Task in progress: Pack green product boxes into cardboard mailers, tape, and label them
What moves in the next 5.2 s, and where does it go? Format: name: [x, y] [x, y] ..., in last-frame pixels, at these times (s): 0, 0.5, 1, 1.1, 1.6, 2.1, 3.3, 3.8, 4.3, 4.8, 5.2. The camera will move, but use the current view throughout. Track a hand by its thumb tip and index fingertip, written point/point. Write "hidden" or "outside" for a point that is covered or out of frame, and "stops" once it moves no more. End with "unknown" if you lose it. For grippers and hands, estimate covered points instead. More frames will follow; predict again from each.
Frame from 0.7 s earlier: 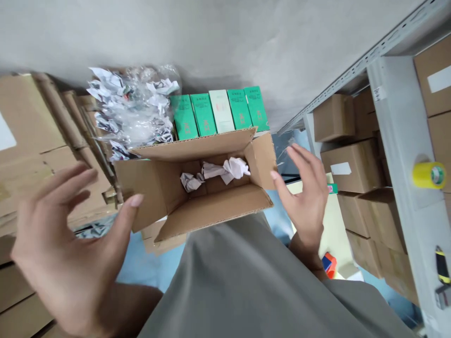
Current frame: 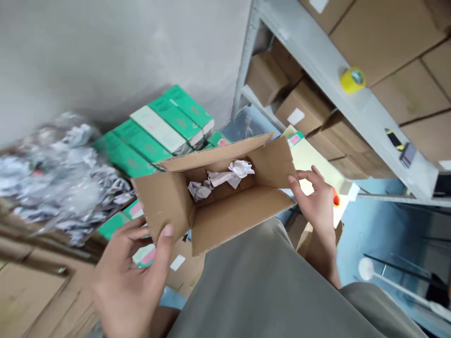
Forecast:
brown cardboard mailer box: [220, 192] [325, 176] [329, 166] [327, 166] [328, 166] [329, 165] [313, 166] [318, 167] [303, 174] [194, 206] [179, 205]
green product box with pink picture: [295, 139] [295, 139] [295, 139] [295, 139] [297, 137] [318, 126] [312, 166] [312, 166] [295, 170] [193, 197] [177, 201]
long crumpled paper strip: [221, 179] [304, 177] [308, 168] [305, 169] [301, 173] [301, 173] [301, 173] [301, 173] [273, 182] [195, 214] [186, 217]
right hand: [289, 177]/[291, 182] [350, 191]/[345, 195] [342, 181]/[337, 186] [340, 182]/[335, 186] [351, 185]/[343, 189] [362, 175]/[353, 177] [344, 179]/[343, 179] [349, 181]/[346, 182] [357, 175]/[351, 178] [246, 172]/[251, 174] [209, 171]/[221, 172]

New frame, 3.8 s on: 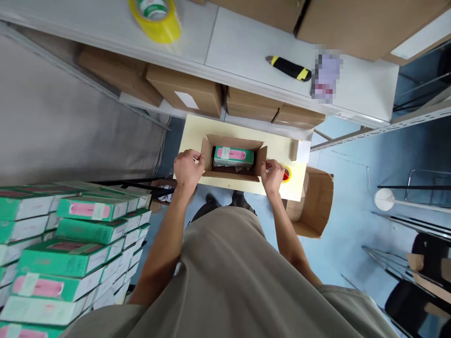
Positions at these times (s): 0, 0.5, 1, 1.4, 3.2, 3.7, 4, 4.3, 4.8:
brown cardboard mailer box: [233, 158] [141, 225] outside outside outside outside outside outside outside
green product box with pink picture: [233, 157] [148, 213] outside outside outside stops
long crumpled paper strip: [236, 169] [158, 224] [48, 330] [49, 332] outside stops
left hand: [201, 156]/[201, 160] outside/[5, 330] outside outside unknown
right hand: [264, 163]/[263, 166] [167, 219]/[179, 216] outside outside outside outside outside outside outside

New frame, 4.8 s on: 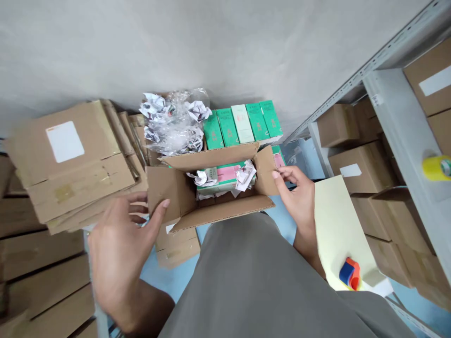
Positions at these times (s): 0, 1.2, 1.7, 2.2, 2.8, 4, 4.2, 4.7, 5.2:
brown cardboard mailer box: [215, 186] [371, 239] [365, 241] [362, 237] [361, 239] [354, 236] [359, 238] [379, 246] [380, 236]
green product box with pink picture: [222, 177] [365, 236] [386, 245] [386, 245] [386, 245] hidden hidden hidden hidden
orange and blue tape dispenser: [350, 273] [350, 273] [350, 273] [350, 273] [350, 273] [350, 273] [348, 270] [364, 273] [425, 269]
long crumpled paper strip: [217, 194] [334, 227] hidden hidden hidden hidden hidden hidden hidden
crumpled paper wad: [245, 176] [378, 254] [397, 259] [397, 259] hidden hidden hidden hidden hidden
crumpled paper wad: [202, 177] [362, 226] [377, 235] [377, 235] [377, 235] hidden hidden hidden hidden
left hand: [163, 198]/[146, 198] [349, 213]/[345, 212] [350, 226]/[348, 222] [346, 221]/[361, 207] [353, 223]/[362, 217] [348, 219]/[342, 214] [350, 219]/[350, 217] [368, 234]/[369, 233] [400, 265]/[395, 260]
right hand: [274, 172]/[275, 175] [378, 264]/[371, 263] [365, 257]/[360, 254] [361, 254]/[369, 256] [356, 251]/[360, 248] [362, 259]/[352, 255] [339, 266]/[344, 270] [359, 270]/[356, 274] [425, 271]/[401, 255]

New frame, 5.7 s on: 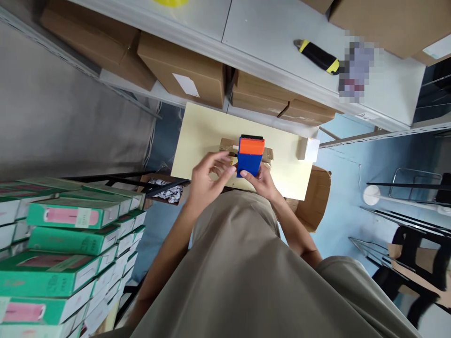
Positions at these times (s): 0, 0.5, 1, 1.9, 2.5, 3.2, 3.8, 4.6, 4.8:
brown cardboard mailer box: [231, 150] [231, 150] [231, 150] [231, 150] [231, 150] [234, 156] [248, 158] stops
orange and blue tape dispenser: [249, 156] [249, 170] [248, 180] [248, 160] [246, 156] [245, 159] [292, 167] [283, 164] [284, 166]
left hand: [236, 167]/[232, 154] [240, 169]/[236, 164] [237, 164]/[230, 164] [217, 149]/[212, 154] [216, 146]/[212, 151] [221, 152]/[216, 155] [222, 153]/[216, 155] [220, 149]/[215, 153] [221, 148]/[214, 152]
right hand: [241, 171]/[239, 163] [245, 191]/[250, 183] [246, 188]/[251, 183] [245, 166]/[261, 168] [240, 164]/[256, 166] [238, 165]/[255, 170] [282, 174]/[290, 177] [272, 169]/[273, 168] [277, 170]/[280, 169]

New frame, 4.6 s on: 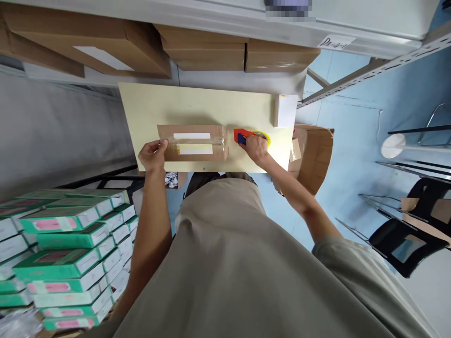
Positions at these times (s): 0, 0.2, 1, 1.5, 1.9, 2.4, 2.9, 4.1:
brown cardboard mailer box: [192, 143] [194, 142] [192, 143] [179, 143] [188, 141] [194, 167] [188, 134] [188, 134]
orange and blue tape dispenser: [250, 138] [255, 139] [254, 145] [254, 145] [254, 145] [254, 145] [254, 142] [233, 194]
left hand: [167, 136]/[161, 142] [167, 134]/[160, 141] [184, 142]/[174, 143] [165, 154]/[165, 143] [176, 160]/[176, 150] [184, 185]/[182, 183] unknown
right hand: [237, 147]/[241, 144] [246, 145]/[253, 143] [210, 140]/[227, 136] [210, 157]/[218, 153] [215, 161]/[219, 149] [226, 189]/[222, 173] [239, 152]/[242, 144] [227, 204]/[230, 195]

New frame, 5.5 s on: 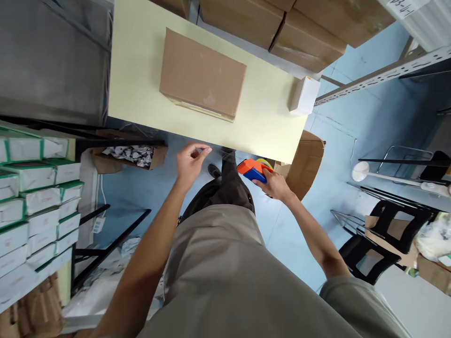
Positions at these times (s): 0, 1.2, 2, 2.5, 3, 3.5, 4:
brown cardboard mailer box: [203, 75] [201, 69] [229, 71] [228, 73] [208, 99] [210, 100] [198, 97]
orange and blue tape dispenser: [254, 170] [259, 135] [261, 157] [267, 114] [203, 141] [263, 150] [243, 128]
left hand: [212, 148]/[210, 150] [224, 100]/[217, 92] [225, 105]/[213, 85] [219, 108]/[211, 89] [193, 88]/[188, 75] [197, 87]/[187, 73] [201, 88]/[199, 73]
right hand: [251, 180]/[259, 176] [252, 142]/[257, 144] [253, 162]/[258, 163] [260, 119]/[263, 119] [205, 149]/[201, 146] [252, 156]/[256, 155] [236, 135]/[238, 129]

